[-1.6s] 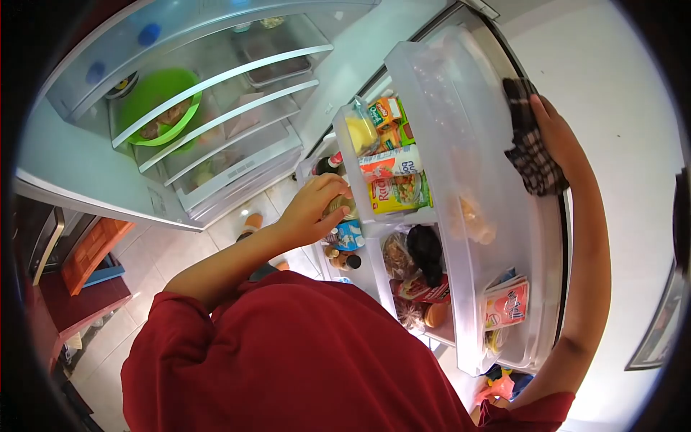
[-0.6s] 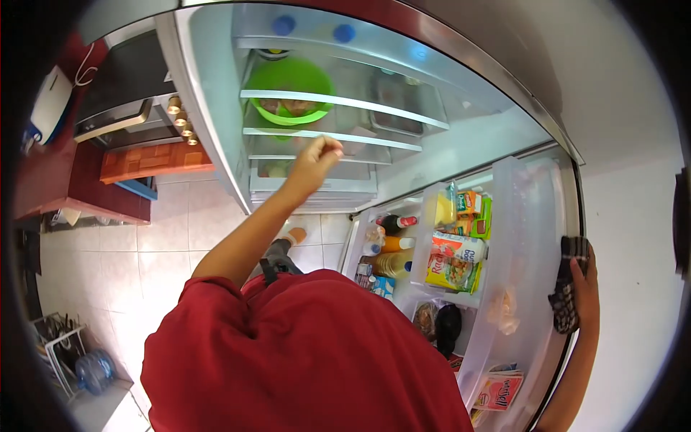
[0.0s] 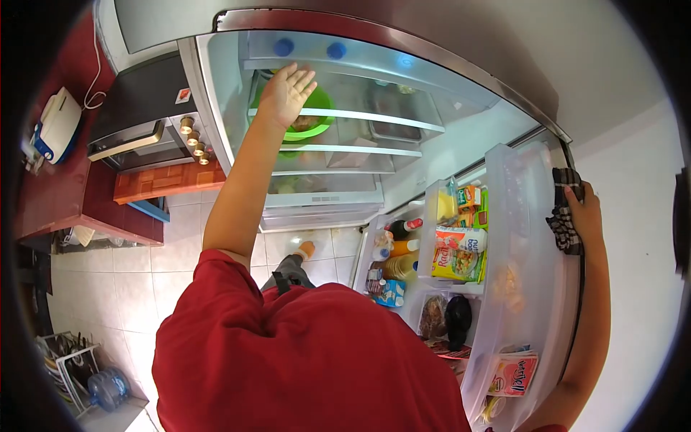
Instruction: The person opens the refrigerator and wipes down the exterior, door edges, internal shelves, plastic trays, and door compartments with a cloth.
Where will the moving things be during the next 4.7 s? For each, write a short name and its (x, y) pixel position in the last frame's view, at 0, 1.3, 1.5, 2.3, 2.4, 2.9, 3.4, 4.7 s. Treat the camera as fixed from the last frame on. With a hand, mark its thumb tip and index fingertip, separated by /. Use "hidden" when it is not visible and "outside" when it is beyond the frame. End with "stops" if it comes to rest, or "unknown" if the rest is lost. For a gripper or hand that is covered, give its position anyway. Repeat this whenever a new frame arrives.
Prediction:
dark plaid cloth: (565, 213) (319, 101) (347, 106) (362, 104) (384, 110) (272, 118) (244, 167) (182, 52)
left hand: (293, 64)/(296, 65) (245, 197)/(258, 191) (241, 210)/(252, 205) (261, 197)/(270, 191) (251, 204)/(259, 197) (214, 155)/(217, 150) (201, 104)/(200, 90) (201, 52)/(158, 32)
right hand: (567, 187)/(579, 182) (321, 98)/(325, 87) (358, 103)/(361, 93) (356, 107)/(368, 97) (377, 109)/(392, 101) (274, 88)/(270, 96) (246, 142)/(237, 149) (219, 119)/(222, 65)

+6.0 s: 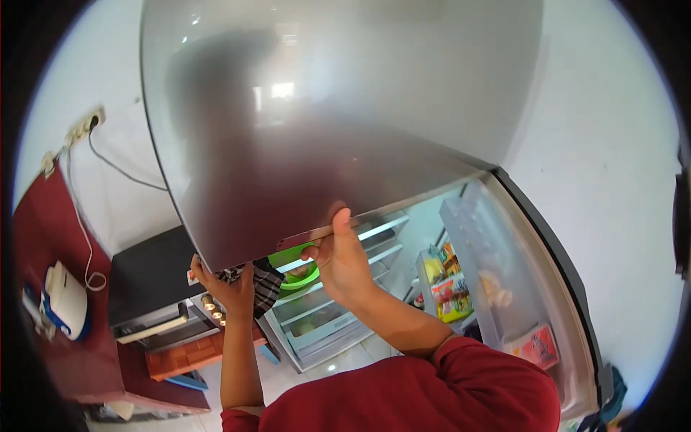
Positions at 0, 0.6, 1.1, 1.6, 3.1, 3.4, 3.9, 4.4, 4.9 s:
dark plaid cloth: (259, 285) (251, 265) (253, 279) (365, 298) (596, 320) (611, 356) (609, 351) (598, 340) (648, 251)
steel freezer door: (329, 119) (452, 192) (608, 222) (624, 216) (624, 216) (624, 216) (624, 216) (624, 216) (610, 179)
large refrigerator door with shelves: (502, 292) (502, 292) (502, 292) (502, 292) (520, 319) (521, 317) (514, 327) (512, 310) (512, 310)
left hand: (246, 258)/(210, 243) (246, 257)/(208, 241) (254, 270)/(215, 253) (361, 288)/(337, 247) (583, 324)/(586, 306) (586, 319)/(589, 304) (586, 318)/(593, 298) (568, 310)/(582, 285) (567, 150)/(560, 150)
right hand: (350, 213)/(318, 220) (476, 300)/(441, 285) (529, 337)/(515, 312) (567, 355)/(574, 317) (595, 337)/(603, 326) (608, 357)/(616, 345) (602, 359)/(614, 344) (588, 362)/(607, 335) (645, 265)/(657, 245)

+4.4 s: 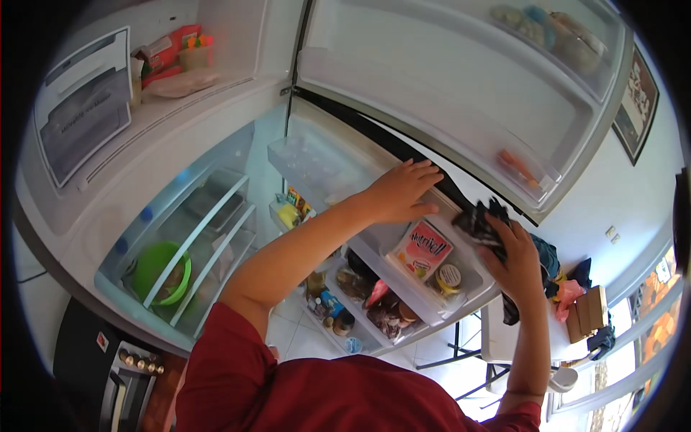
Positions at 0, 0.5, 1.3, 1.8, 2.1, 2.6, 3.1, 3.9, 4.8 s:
dark plaid cloth: (483, 225) (511, 124) (467, 121) (470, 194) (371, 138) (416, 173) (459, 226) (430, 217) (367, 129)
steel freezer door: (464, 86) (436, 65) (429, 58) (412, 79) (409, 87) (403, 63) stops
clear plastic egg tray: (329, 186) (329, 186) (329, 186) (329, 186) (329, 186) (329, 186) (329, 186) (324, 173) (309, 142)
left hand: (432, 206)/(439, 176) (378, 52)/(372, 55) (384, 50)/(372, 67) (382, 54)/(368, 70) (383, 54)/(370, 64) (358, 71)/(354, 56) (318, 184)/(322, 171) (316, 154)/(325, 144) (245, 140)/(259, 117)
right hand: (482, 248)/(492, 216) (512, 138)/(522, 116) (467, 110)/(472, 90) (475, 197)/(483, 176) (379, 152)/(382, 132) (429, 186)/(423, 158) (467, 239)/(483, 221) (432, 234)/(447, 207) (356, 125)/(369, 112)

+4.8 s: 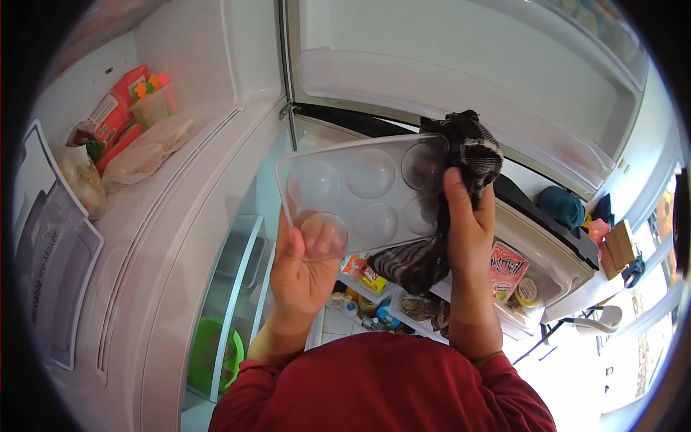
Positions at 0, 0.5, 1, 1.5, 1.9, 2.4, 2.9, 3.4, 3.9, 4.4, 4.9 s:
dark plaid cloth: (459, 178) (360, 209) (359, 219) (410, 199) (369, 262) (371, 227) (351, 244) (339, 257) (356, 258) (322, 248) (365, 264)
clear plastic egg tray: (365, 197) (341, 252) (345, 248) (338, 212) (347, 203) (342, 225) (335, 271) (312, 230) (322, 256) (310, 273) (330, 256)
left hand: (285, 235)/(285, 183) (356, 281)/(353, 207) (347, 270)/(360, 219) (265, 247)/(306, 187) (276, 228)/(292, 188) (365, 241)/(328, 185) (316, 244)/(339, 192) (285, 247)/(300, 168) (284, 262)/(327, 184) (277, 285)/(297, 205) (294, 300)/(287, 195)
right hand: (446, 175)/(453, 149) (380, 242)/(364, 200) (372, 252)/(357, 212) (396, 224)/(404, 188) (385, 204)/(378, 187) (348, 246)/(345, 220) (345, 269)/(341, 243) (339, 288)/(329, 255) (356, 282)/(344, 256) (327, 274)/(321, 241) (365, 284)/(363, 249)

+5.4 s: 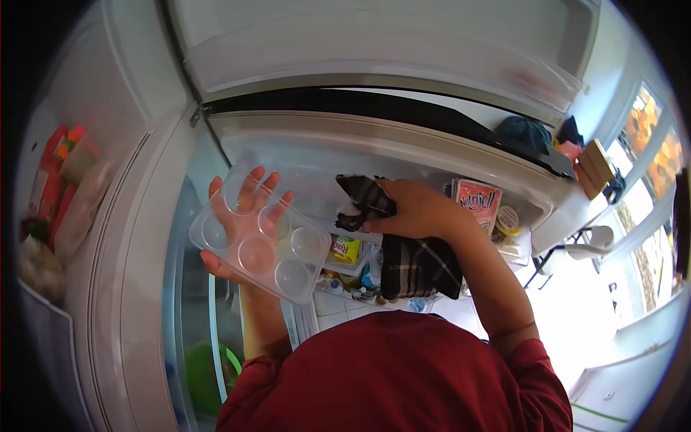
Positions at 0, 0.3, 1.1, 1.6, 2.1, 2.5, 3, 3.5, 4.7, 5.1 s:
dark plaid cloth: (399, 243) (424, 215) (552, 235) (558, 234) (542, 236) (530, 241) (508, 238) (470, 244) (351, 220) (233, 242)
clear plastic egg tray: (260, 234) (293, 226) (384, 175) (388, 195) (385, 204) (384, 208) (375, 231) stops
clear plastic egg tray: (268, 185) (268, 185) (268, 185) (268, 185) (268, 185) (268, 185) (279, 196) (288, 184) (264, 241) (226, 258)
small clear plastic bag of food: (352, 214) (394, 197) (517, 222) (519, 224) (511, 226) (515, 229) (520, 233) (526, 238) (504, 264) (504, 264)
left hand: (195, 257)/(216, 174) (213, 237)/(241, 166) (358, 209)/(317, 154) (360, 207)/(340, 164) (358, 201)/(360, 174) (348, 210)/(361, 190) (280, 196)/(279, 165) (275, 196)/(266, 150) (215, 271)/(225, 221) (212, 286)/(212, 248)
right hand: (371, 226)/(375, 190) (425, 212)/(431, 166) (545, 242)/(549, 208) (551, 247)/(560, 206) (530, 253)/(539, 214) (516, 258)/(523, 219) (499, 260)/(504, 222) (453, 266)/(455, 227) (333, 227)/(341, 191) (257, 278)/(220, 231)

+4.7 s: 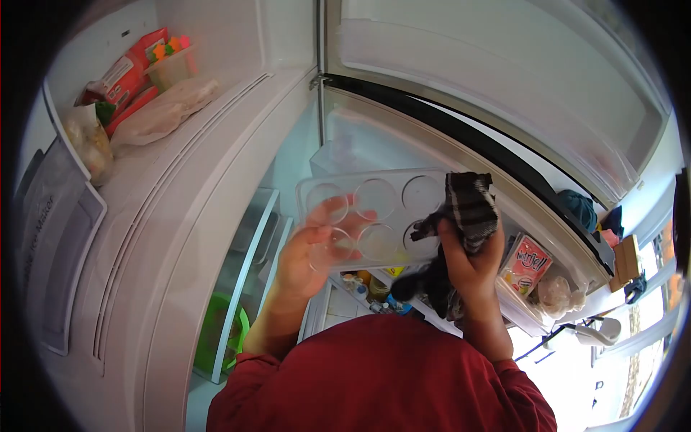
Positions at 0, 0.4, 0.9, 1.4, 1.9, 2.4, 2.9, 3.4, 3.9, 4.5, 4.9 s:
dark plaid cloth: (459, 227) (349, 206) (372, 215) (408, 208) (442, 216) (368, 229) (378, 229) (391, 234) (383, 239) (335, 234) (369, 250)
clear plastic egg tray: (373, 218) (321, 219) (333, 204) (338, 206) (336, 202) (348, 210) (342, 226) (351, 221) (347, 222) (333, 175) (339, 178)
left hand: (318, 227)/(334, 186) (311, 240)/(317, 205) (305, 229)/(314, 190) (288, 215)/(306, 189) (280, 208)/(300, 183) (299, 233)/(310, 197) (305, 227)/(326, 199) (299, 228)/(336, 193) (298, 230)/(337, 193) (255, 213)/(296, 168) (259, 220)/(295, 165)
right hand: (442, 228)/(459, 200) (352, 249)/(347, 191) (372, 244)/(363, 204) (413, 225)/(410, 182) (440, 207)/(434, 173) (375, 250)/(367, 215) (390, 241)/(383, 207) (392, 241)/(385, 208) (372, 260)/(361, 220) (342, 263)/(327, 237) (372, 261)/(353, 231)

